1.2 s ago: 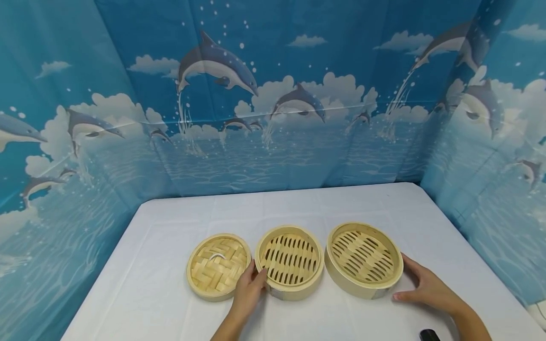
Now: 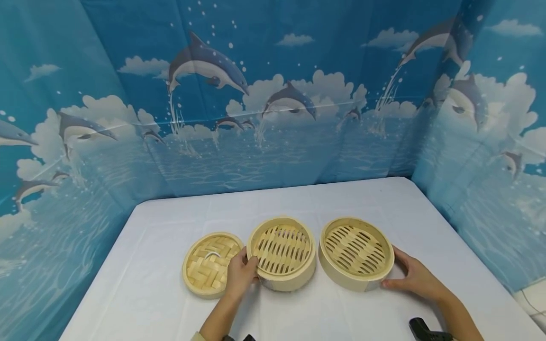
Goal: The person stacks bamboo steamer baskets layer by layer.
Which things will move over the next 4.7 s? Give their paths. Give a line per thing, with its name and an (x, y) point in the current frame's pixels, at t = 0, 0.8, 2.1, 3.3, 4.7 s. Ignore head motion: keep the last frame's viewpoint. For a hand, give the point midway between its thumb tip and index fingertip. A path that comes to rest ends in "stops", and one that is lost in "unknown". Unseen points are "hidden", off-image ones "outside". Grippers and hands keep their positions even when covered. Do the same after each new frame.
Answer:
round bamboo steamer basket: (282, 252) (338, 222) (361, 237) stops
left hand: (262, 250) (316, 218) (339, 226) (337, 215) (338, 214)

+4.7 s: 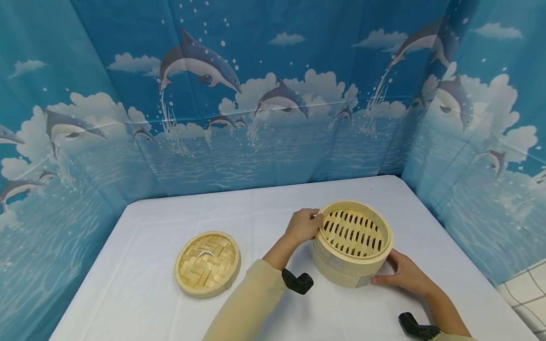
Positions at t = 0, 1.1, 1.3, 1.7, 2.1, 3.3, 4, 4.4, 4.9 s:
left hand: (330, 212) (329, 217) (328, 220) (328, 222) (329, 218) (332, 225) (251, 234) (218, 247) (214, 252)

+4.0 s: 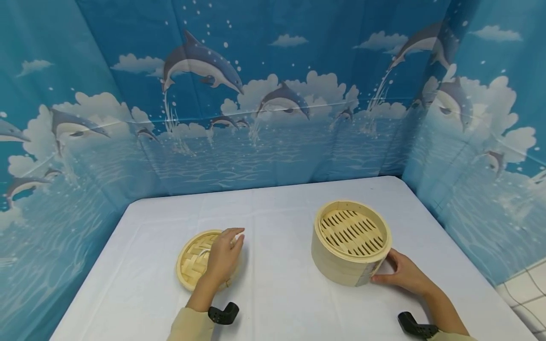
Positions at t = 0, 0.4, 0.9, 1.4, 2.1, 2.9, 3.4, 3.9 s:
woven bamboo steamer lid: (206, 260) (206, 260) (211, 260) (212, 260) (281, 208) (356, 220) (357, 223) (360, 225)
left hand: (252, 233) (219, 246) (215, 250) (216, 249) (280, 194) (355, 201) (361, 206) (364, 209)

